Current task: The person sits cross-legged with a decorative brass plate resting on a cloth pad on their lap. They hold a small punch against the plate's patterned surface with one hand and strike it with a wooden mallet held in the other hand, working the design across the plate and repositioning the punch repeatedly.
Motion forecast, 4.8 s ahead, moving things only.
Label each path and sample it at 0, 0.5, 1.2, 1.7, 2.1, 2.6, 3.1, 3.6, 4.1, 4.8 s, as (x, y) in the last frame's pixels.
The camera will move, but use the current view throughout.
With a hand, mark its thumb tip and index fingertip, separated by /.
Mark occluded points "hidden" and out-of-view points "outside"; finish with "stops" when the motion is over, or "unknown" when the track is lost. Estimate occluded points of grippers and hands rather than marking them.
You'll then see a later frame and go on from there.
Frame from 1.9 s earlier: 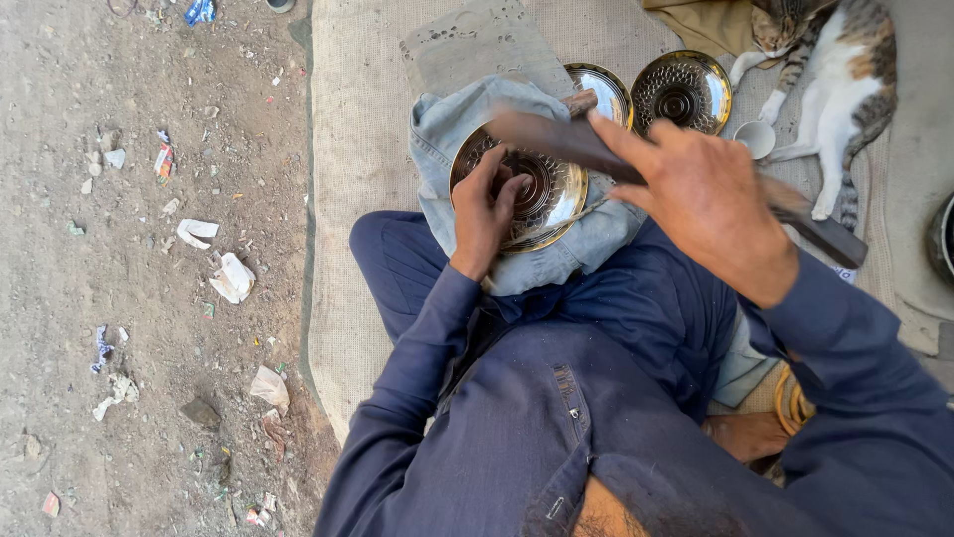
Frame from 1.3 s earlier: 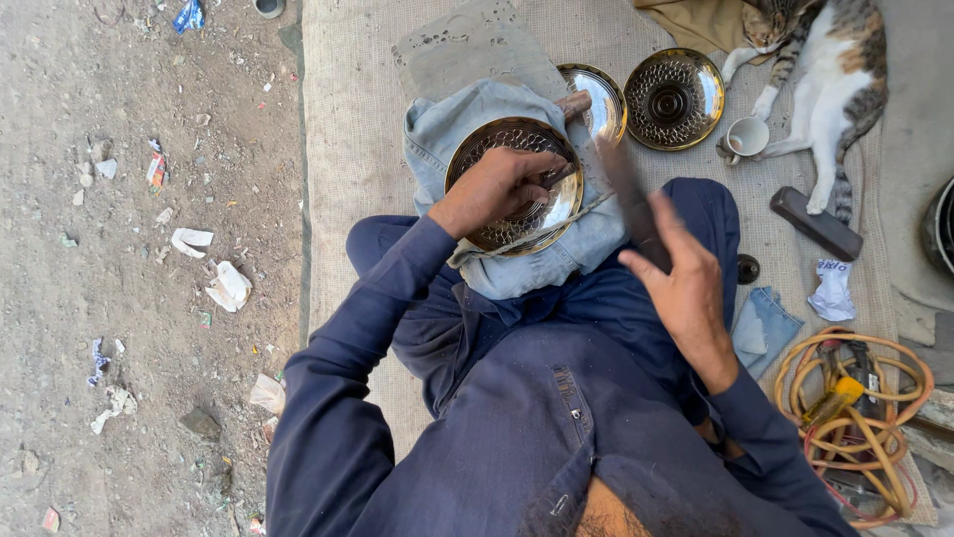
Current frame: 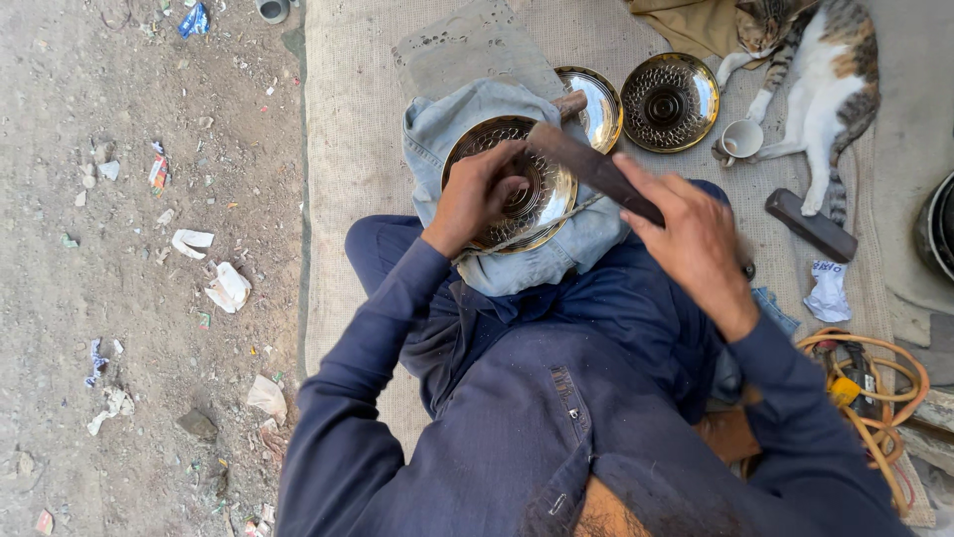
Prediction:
dark wooden mallet stick: (626, 191) (570, 145) (612, 143) (610, 161) (608, 164) (641, 192) (644, 249) (645, 269) (626, 234) (598, 154)
small metal punch: (522, 180) (474, 186) (478, 193) (477, 200) (482, 194) (519, 195) (556, 195) (553, 187) (549, 182) hidden
left hand: (528, 182)/(528, 138) (496, 174)/(468, 158) (501, 185)/(472, 166) (504, 182)/(470, 169) (507, 182)/(477, 164) (539, 195)/(535, 154) (549, 219)/(573, 187) (540, 210)/(558, 182) (540, 205)/(561, 171) (513, 183)/(496, 150)
right hand: (625, 221)/(622, 159) (564, 171)/(521, 121) (617, 147)/(541, 116) (599, 177)/(533, 136) (611, 178)/(539, 133) (636, 224)/(633, 160) (625, 282)/(666, 236) (629, 297)/(665, 255) (615, 269)/(640, 217) (588, 183)/(571, 114)

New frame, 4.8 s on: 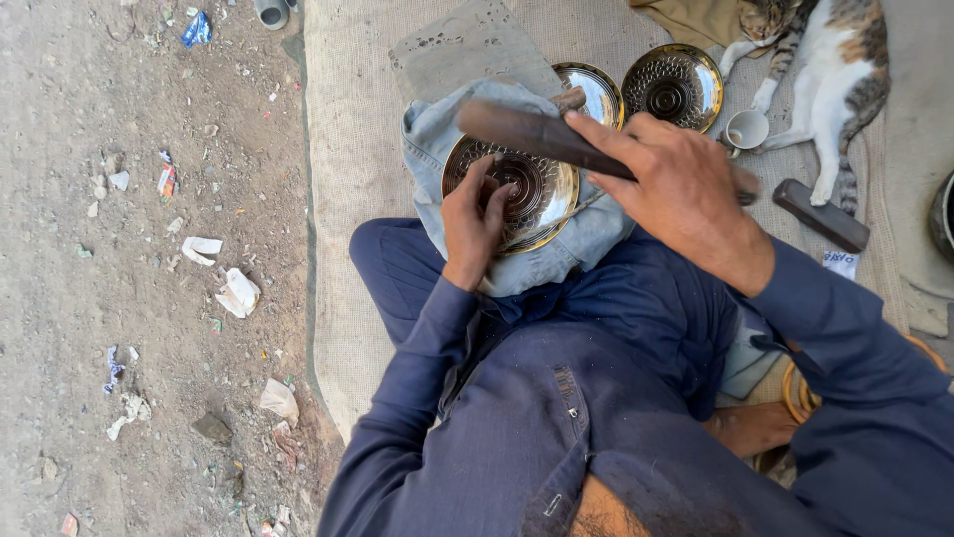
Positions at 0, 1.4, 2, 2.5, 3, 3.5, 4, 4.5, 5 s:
dark wooden mallet stick: (599, 151) (557, 166) (647, 211) (654, 270) (631, 237) (632, 167) (576, 144) (621, 154) (638, 222)
small metal punch: hidden (449, 168) (511, 181) (560, 192) (551, 180) (515, 183) (479, 185) hidden hidden
left hand: (515, 182)/(497, 149) (469, 159)/(440, 146) (532, 194)/(533, 160) (552, 206)/(582, 184) (545, 201)/(567, 164) (520, 181)/(510, 143) (508, 174)/(480, 155) (523, 185)/(511, 150) (537, 199)/(544, 160)
right hand: (590, 180)/(571, 112) (554, 205)/(571, 166) (626, 245)/(655, 202) (631, 284)/(680, 244) (628, 277)/(648, 222) (623, 200)/(614, 130) (573, 174)/(537, 108) (618, 195)/(623, 114) (637, 259)/(642, 194)

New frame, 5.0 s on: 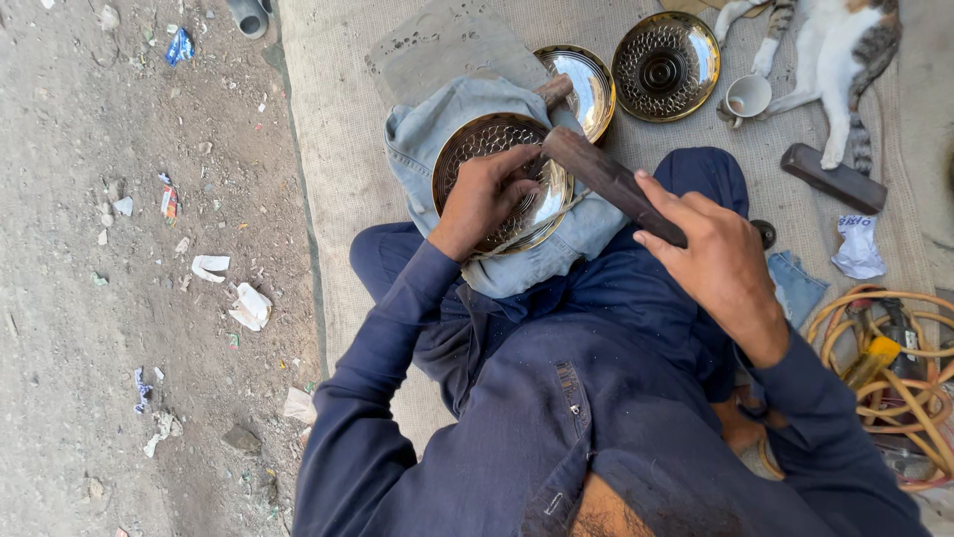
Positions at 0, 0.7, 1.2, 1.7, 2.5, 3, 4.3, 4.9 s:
dark wooden mallet stick: (641, 204) (662, 270) (659, 217) (573, 142) (719, 230) (712, 213) (592, 178) (627, 158)
small metal punch: hidden (563, 203) (435, 110) (438, 157) (363, 245) (367, 253) (455, 159) (460, 183)
left hand: (535, 190)/(539, 150) (547, 219)/(578, 198) (455, 112)/(431, 77) (456, 148)/(442, 139) (376, 225)/(363, 225) (384, 241)/(369, 239) (476, 162)/(458, 149) (476, 182)/(458, 176)
right hand: (643, 243)/(642, 176) (641, 290)/(687, 246) (634, 248)/(659, 216) (557, 175)/(568, 144) (693, 228)/(698, 229) (684, 206)/(692, 209) (576, 212)/(587, 199) (605, 197)/(610, 168)

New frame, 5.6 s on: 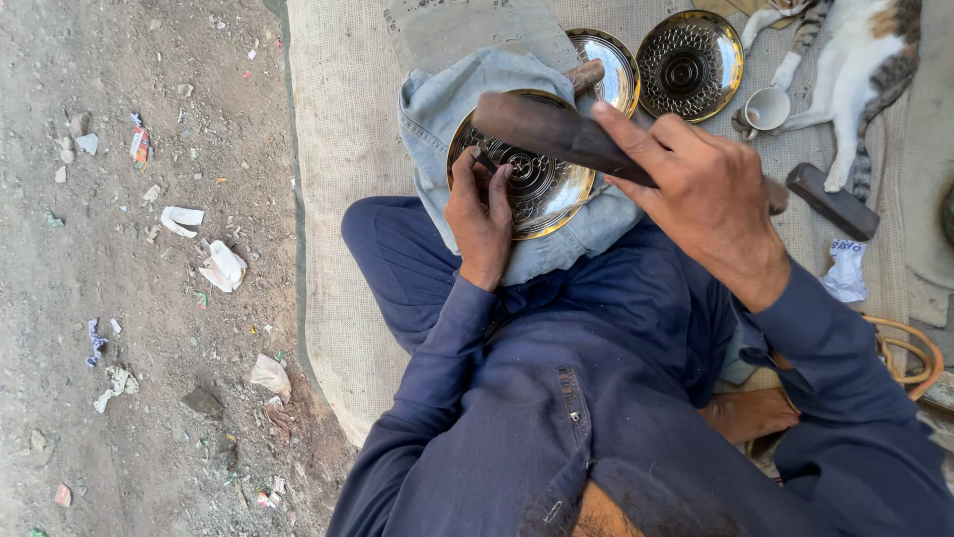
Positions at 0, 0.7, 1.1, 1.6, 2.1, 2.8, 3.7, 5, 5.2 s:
dark wooden mallet stick: (619, 152) (625, 144) (659, 212) (673, 232) (632, 159) (600, 124) (663, 165) (639, 231) (636, 219)
small metal punch: (484, 163) (509, 145) (558, 159) (562, 170) (524, 169) (474, 168) hidden (563, 165) (560, 160)
left hand: (505, 168)/(478, 147) (522, 170)/(511, 138) (548, 191)/(574, 154) (547, 193)/(573, 160) (515, 165)/(496, 138) (502, 152)/(464, 138) (534, 168)/(526, 127) (546, 185)/(581, 156) (541, 183)/(568, 149)
right hand: (614, 185)/(600, 109) (617, 189)/(614, 101) (627, 250)/(675, 197) (633, 249)/(680, 206) (611, 199)/(603, 121) (584, 152)/(545, 75) (629, 205)/(630, 121) (608, 262)/(648, 214) (614, 252)/(647, 200)

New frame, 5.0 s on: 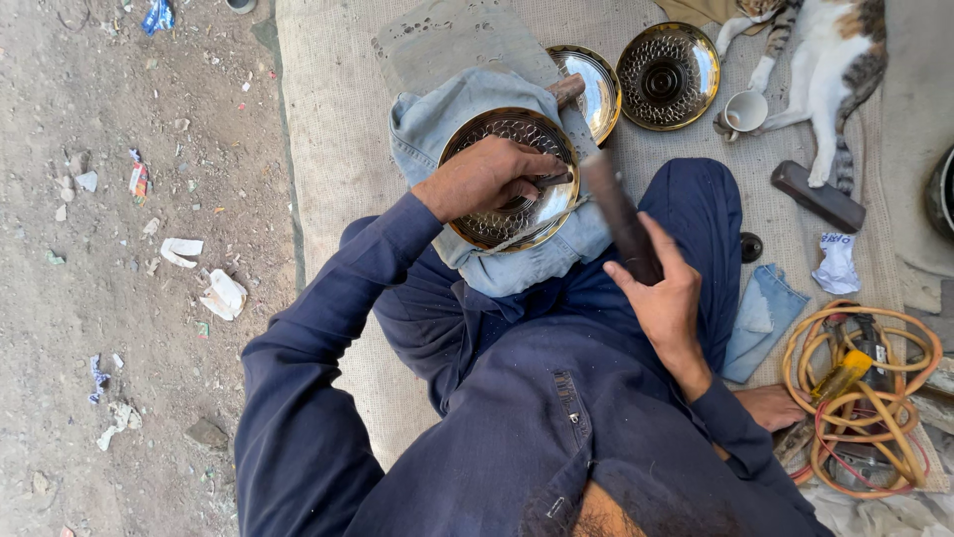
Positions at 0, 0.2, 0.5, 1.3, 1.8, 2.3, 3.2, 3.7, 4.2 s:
dark wooden mallet stick: (632, 236) (629, 225) (643, 153) (620, 153) (574, 140) (594, 151) (639, 250) (649, 265) (627, 246)
small metal punch: (553, 176) (550, 171) (526, 174) (464, 182) (464, 188) (474, 179) (551, 188) stops
left hand: (538, 197)/(570, 166) (534, 194)/(558, 161) (526, 183)/(532, 140) (490, 173)/(461, 154) (492, 174)/(457, 158) (500, 178)/(471, 154) (537, 213)/(565, 180) (537, 203)/(556, 177) (534, 206)/(566, 173)
right hand: (604, 268)/(640, 219) (609, 258)/(637, 206) (619, 196)/(651, 132) (587, 186)/(547, 114) (563, 180)/(530, 96) (577, 200)/(547, 110) (614, 285)/(650, 235) (619, 289)/(654, 253) (603, 277)/(633, 239)

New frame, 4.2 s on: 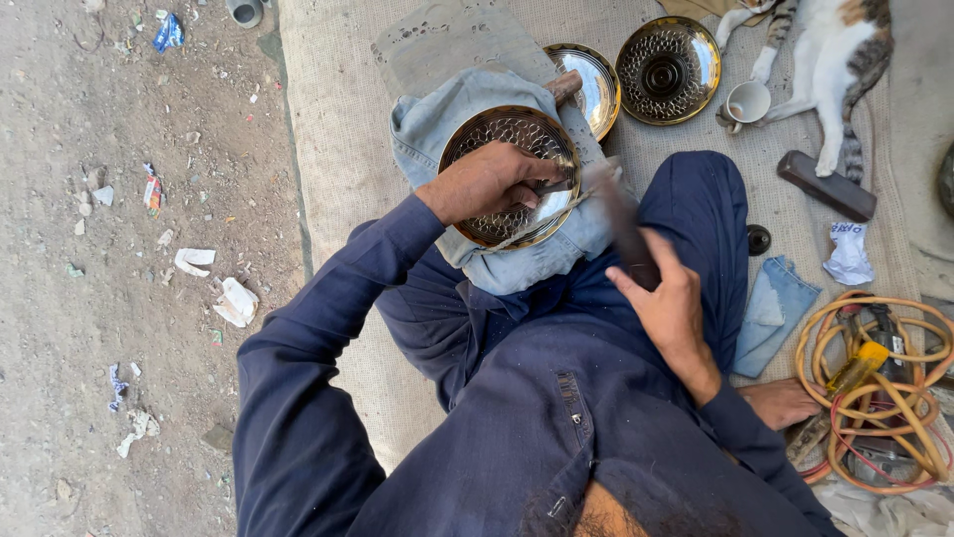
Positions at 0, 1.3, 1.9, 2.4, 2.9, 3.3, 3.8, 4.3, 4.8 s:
dark wooden mallet stick: (634, 243) (585, 151) (641, 158) (630, 221) (626, 149) (585, 125) (527, 144) (566, 126) (591, 130)
small metal punch: (558, 183) hidden hidden (546, 171) (503, 174) (465, 177) (454, 201) (458, 189) (461, 198)
left hand: (538, 205)/(568, 171) (482, 178)/(456, 172) (519, 181)/(519, 139) (530, 191)/(557, 156) (515, 175)/(514, 131) (491, 166)/(462, 142) (475, 170)/(447, 175) (481, 167)/(449, 163) (482, 168)/(454, 168)
right hand: (610, 275)/(639, 235) (549, 192)/(492, 133) (624, 205)/(657, 123) (620, 252)/(649, 201) (614, 184)/(625, 108) (571, 156)/(533, 97) (533, 152)/(458, 132) (544, 131)/(482, 118) (552, 146)/(494, 123)

